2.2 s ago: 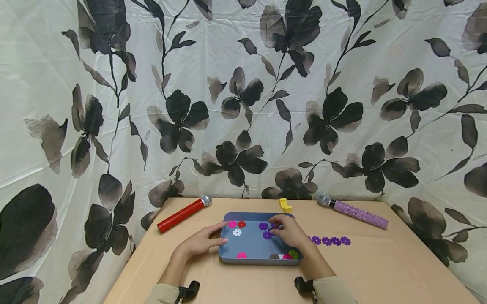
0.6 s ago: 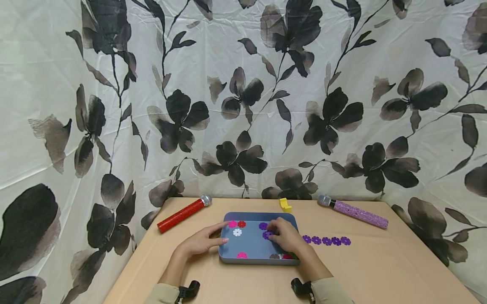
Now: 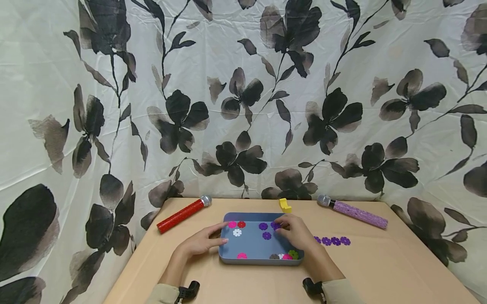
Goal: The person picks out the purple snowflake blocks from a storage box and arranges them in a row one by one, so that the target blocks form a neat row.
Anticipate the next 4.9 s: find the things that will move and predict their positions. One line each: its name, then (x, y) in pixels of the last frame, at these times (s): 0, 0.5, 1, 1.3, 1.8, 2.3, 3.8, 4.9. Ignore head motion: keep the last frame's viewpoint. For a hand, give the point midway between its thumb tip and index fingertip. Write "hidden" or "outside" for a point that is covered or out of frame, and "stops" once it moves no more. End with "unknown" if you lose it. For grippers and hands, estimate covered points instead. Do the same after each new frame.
purple snowflake block: (278, 226) (298, 221) (318, 222) (324, 223) (338, 226) (353, 234) (355, 242) (355, 242)
right hand: (275, 229) (297, 222) (319, 223) (326, 223) (340, 227) (354, 235) (345, 219) (283, 222)

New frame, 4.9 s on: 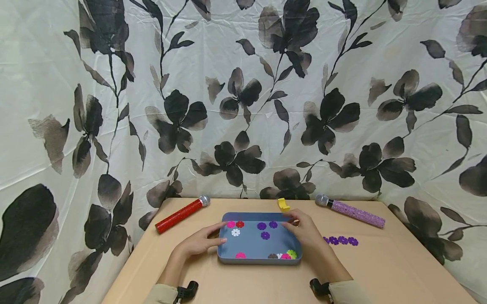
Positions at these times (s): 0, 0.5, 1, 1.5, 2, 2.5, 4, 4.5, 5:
purple snowflake block: (265, 236) (265, 236) (265, 236) (265, 235) (265, 237) (266, 239) (320, 220) (336, 222) (348, 226)
right hand: (281, 221) (266, 223) (264, 232) (262, 237) (264, 239) (263, 241) (320, 222) (338, 222) (349, 228)

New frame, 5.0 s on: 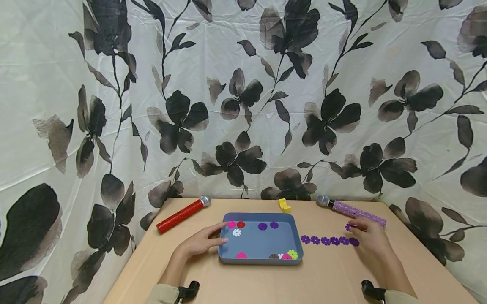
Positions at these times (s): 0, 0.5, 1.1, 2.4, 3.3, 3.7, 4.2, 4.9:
purple snowflake block: (348, 226) (360, 233) (363, 240) stops
right hand: (350, 228) (362, 233) (365, 239) (323, 218) (288, 221) (276, 222) (263, 225) (261, 232)

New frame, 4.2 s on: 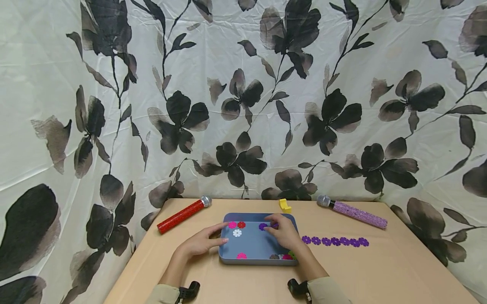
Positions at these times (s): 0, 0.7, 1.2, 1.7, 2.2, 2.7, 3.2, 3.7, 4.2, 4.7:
purple snowflake block: (263, 226) (264, 228) (265, 230) (267, 229) (277, 226) (290, 223) (313, 222) (333, 221) (348, 224) (363, 231)
right hand: (264, 226) (261, 232) (262, 235) (264, 234) (275, 228) (289, 224) (313, 222) (335, 221) (351, 225) (366, 231)

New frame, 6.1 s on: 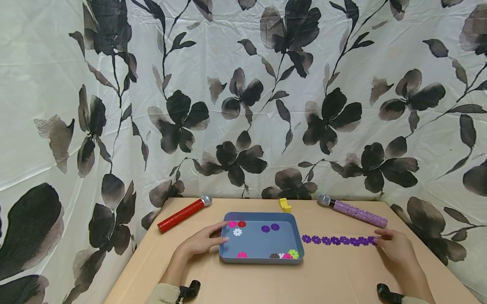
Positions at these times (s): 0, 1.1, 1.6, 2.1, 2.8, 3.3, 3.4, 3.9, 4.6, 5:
purple snowflake block: (266, 229) (266, 229) (266, 229) (266, 229) (266, 229) (266, 229) (265, 229) (267, 236) (270, 231) (279, 225)
right hand: (377, 237) (323, 218) (302, 222) (284, 225) (267, 228) (263, 232) (263, 233) (264, 238) (267, 232) (278, 227)

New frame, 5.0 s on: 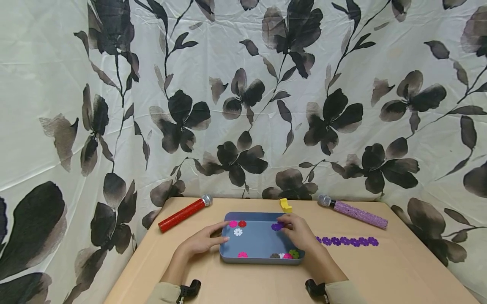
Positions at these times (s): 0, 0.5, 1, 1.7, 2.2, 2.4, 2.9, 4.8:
purple snowflake block: (279, 225) (294, 221) (322, 216) (343, 218) (356, 222) (364, 224) (376, 230) hidden
right hand: (278, 227) (293, 223) (321, 217) (342, 218) (357, 223) (365, 226) (378, 231) (369, 223)

